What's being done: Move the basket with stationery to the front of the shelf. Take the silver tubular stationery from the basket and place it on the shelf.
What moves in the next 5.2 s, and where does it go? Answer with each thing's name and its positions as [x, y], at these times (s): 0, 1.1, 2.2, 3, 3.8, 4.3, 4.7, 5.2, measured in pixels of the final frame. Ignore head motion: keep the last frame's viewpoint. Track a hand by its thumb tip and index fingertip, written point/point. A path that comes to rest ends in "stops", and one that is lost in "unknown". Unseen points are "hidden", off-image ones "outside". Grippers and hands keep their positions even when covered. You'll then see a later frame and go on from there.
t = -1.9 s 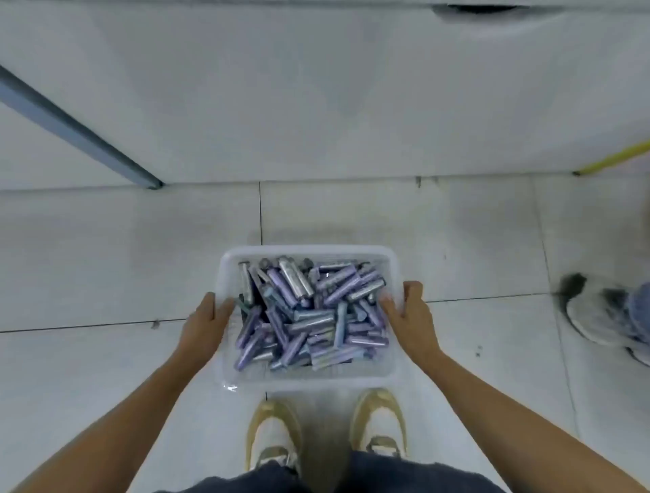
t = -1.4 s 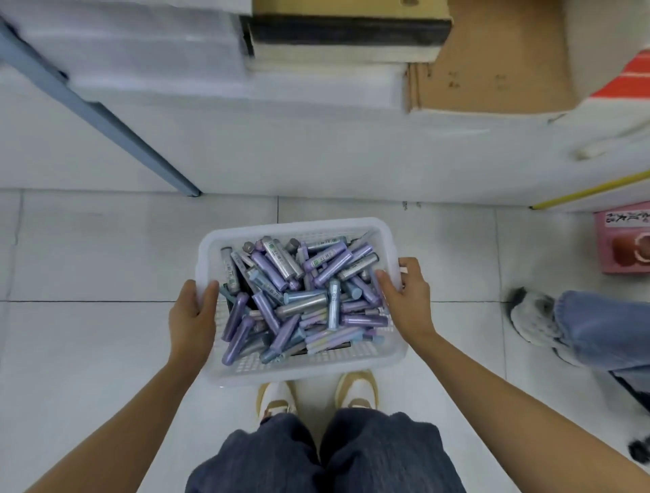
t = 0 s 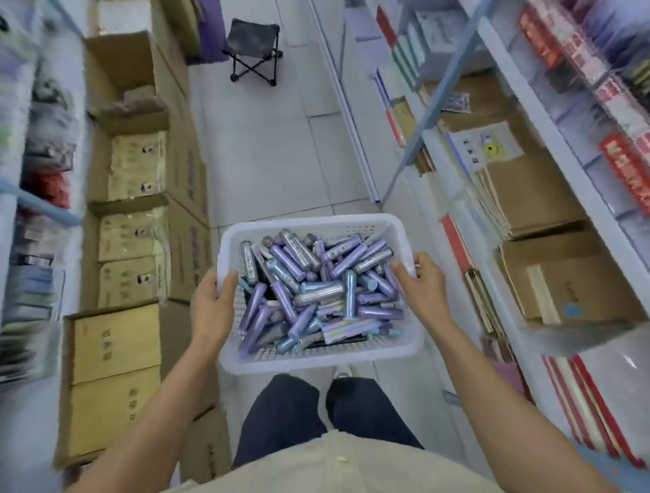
white plastic basket of tubes: [319, 293] outside outside outside outside outside [304, 8] [304, 10]
left hand: [233, 269]/[237, 283] outside outside outside outside outside [305, 23]/[302, 25] [308, 28]/[312, 26]
right hand: [393, 265]/[402, 274] outside outside outside outside [315, 17]/[312, 14] [314, 55]/[311, 57] [319, 57]/[323, 61]

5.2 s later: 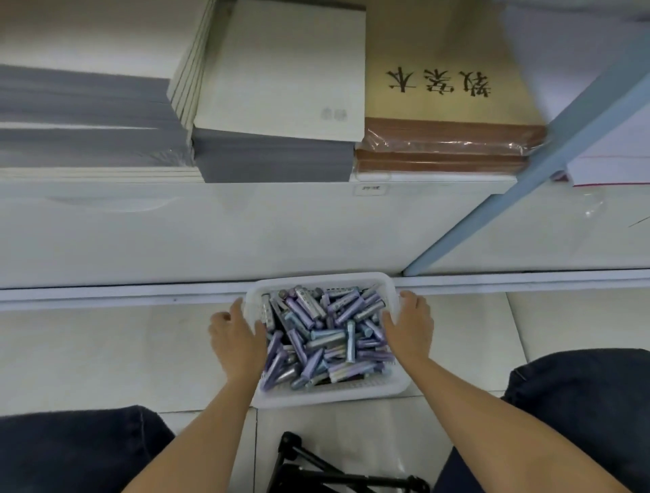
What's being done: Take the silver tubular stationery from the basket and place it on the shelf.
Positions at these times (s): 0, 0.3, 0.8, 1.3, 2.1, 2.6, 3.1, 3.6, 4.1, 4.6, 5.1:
white plastic basket of tubes: [326, 340] [332, 363] [332, 363] [332, 363] [332, 363] [332, 363] [332, 363] [332, 363] hidden hidden hidden
purple lead tube: hidden hidden hidden hidden hidden [353, 297] [404, 169] hidden outside outside outside
purple lead tube: hidden hidden hidden hidden hidden [340, 296] [369, 197] hidden hidden hidden hidden
silver lead tube: hidden hidden hidden hidden hidden [320, 290] [332, 201] hidden hidden hidden hidden
blue lead tube: hidden hidden hidden [330, 333] [308, 337] [309, 292] [343, 176] hidden hidden hidden hidden
left hand: [256, 320]/[242, 306] [326, 361]/[315, 342] [321, 338]/[318, 343] [337, 343]/[333, 344] [321, 342]/[310, 354] [333, 291]/[342, 302] [399, 185]/[396, 191] unknown
right hand: [387, 309]/[398, 300] [341, 343]/[348, 318] [352, 331]/[353, 314] [335, 317]/[328, 314] [359, 350]/[360, 339] [339, 288]/[343, 276] [384, 139]/[408, 99] unknown

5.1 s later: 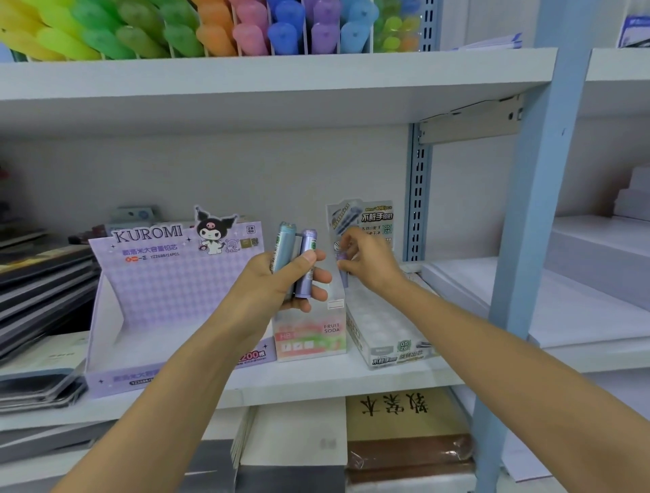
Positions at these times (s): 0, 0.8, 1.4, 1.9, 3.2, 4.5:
purple lead tube: [306, 263] [345, 227] [347, 274] [345, 280] hidden [349, 283]
silver lead tube: [295, 259] [303, 253] [302, 266] [303, 266] [343, 273] [358, 272]
blue lead tube: [283, 250] [291, 255] [286, 259] [285, 259] [295, 257] [312, 266]
left hand: [310, 250]/[322, 253] [317, 255]/[322, 259] [312, 260]/[314, 271] [312, 261]/[315, 267] [334, 254]/[331, 255] [322, 268]/[332, 260]
right hand: [339, 263]/[341, 251] [361, 208]/[357, 203] [345, 267]/[345, 252] [343, 273]/[341, 268] [342, 266]/[333, 226] [360, 268]/[352, 251]

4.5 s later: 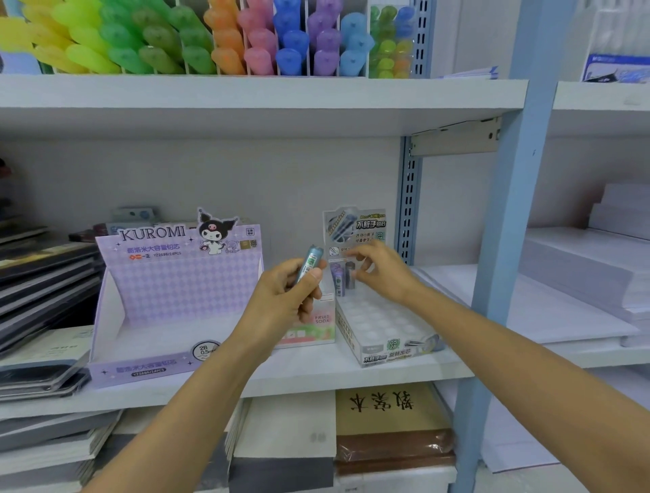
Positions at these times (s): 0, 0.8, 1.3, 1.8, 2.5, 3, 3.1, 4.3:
blue lead tube: [309, 266] [335, 298] [388, 258] [373, 275] [372, 284] stops
left hand: [318, 268]/[327, 261] [333, 277]/[339, 273] [362, 341]/[369, 320] [372, 350]/[374, 320] [339, 393]/[336, 370] outside outside outside
right hand: [352, 271]/[346, 255] [346, 274]/[336, 253] [389, 245]/[391, 234] [371, 269]/[370, 258] [379, 342]/[373, 349] outside outside outside

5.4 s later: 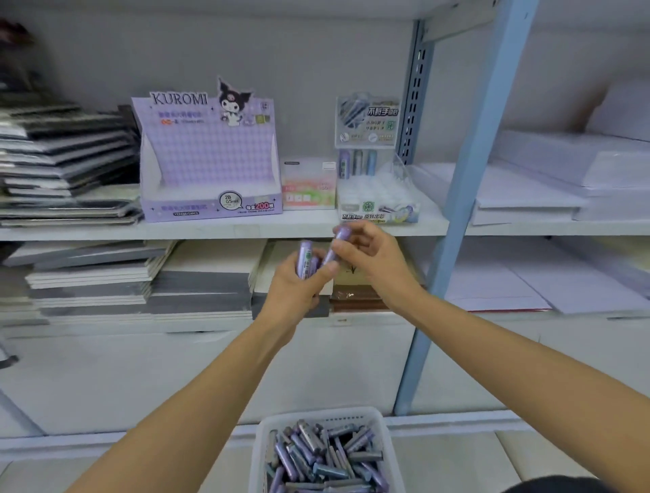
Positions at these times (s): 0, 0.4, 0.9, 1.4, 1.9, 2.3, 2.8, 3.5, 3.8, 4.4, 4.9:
purple lead tube: [336, 247] [373, 148] [350, 163] [346, 164] stops
purple lead tube: [313, 268] [317, 202] [309, 175] [313, 176] [313, 175] [326, 171] [358, 146] [350, 171] stops
purple lead tube: [304, 260] [305, 190] [300, 170] [301, 172] [301, 172] [307, 168] [303, 178] [315, 181] [323, 180] [359, 163] [354, 173]
left hand: [337, 260]/[330, 262] [331, 190]/[338, 188] [318, 170]/[322, 167] [320, 172]/[330, 171] [321, 171]/[326, 173] [327, 162]/[340, 169] [307, 161]/[314, 172] [320, 169]/[323, 172] [328, 172]/[330, 174] [347, 211]/[353, 191] [345, 223]/[356, 199]
right hand: [333, 245]/[336, 232] [381, 137]/[379, 134] [347, 158]/[352, 149] [338, 155]/[353, 150] [344, 156]/[344, 158] [329, 152]/[314, 141] [366, 133]/[364, 121] [348, 164]/[350, 155] [349, 136]/[344, 133] [364, 146]/[361, 131] [351, 159]/[351, 150]

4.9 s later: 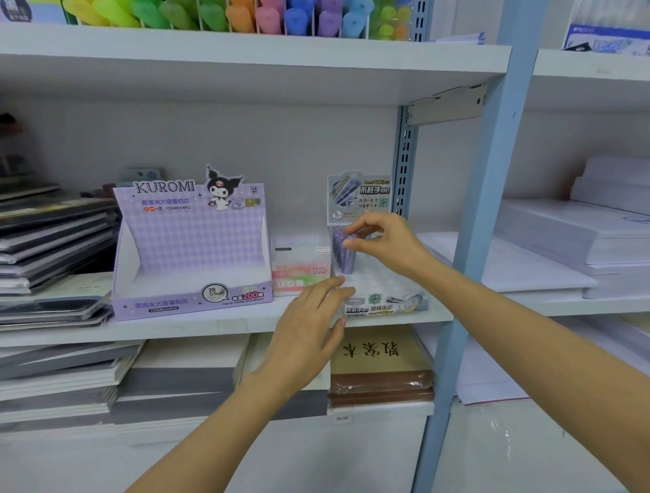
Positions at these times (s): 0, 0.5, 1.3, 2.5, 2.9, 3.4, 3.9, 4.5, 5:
bunch of blue lead tubes: hidden hidden hidden outside outside outside [294, 479] [315, 375] [305, 275]
silver lead tube: hidden hidden hidden hidden outside outside [307, 466] [332, 358] [325, 267]
silver lead tube: hidden hidden hidden hidden outside outside [339, 454] [362, 346] [374, 236]
left hand: [343, 316]/[353, 288] [341, 317]/[353, 287] outside outside outside outside [323, 468]/[322, 469] [362, 370]/[345, 367] [346, 267]/[333, 274]
right hand: [346, 243]/[345, 233] [347, 251]/[344, 243] outside outside outside outside [315, 449]/[315, 449] [356, 333]/[356, 322] [381, 227]/[378, 207]

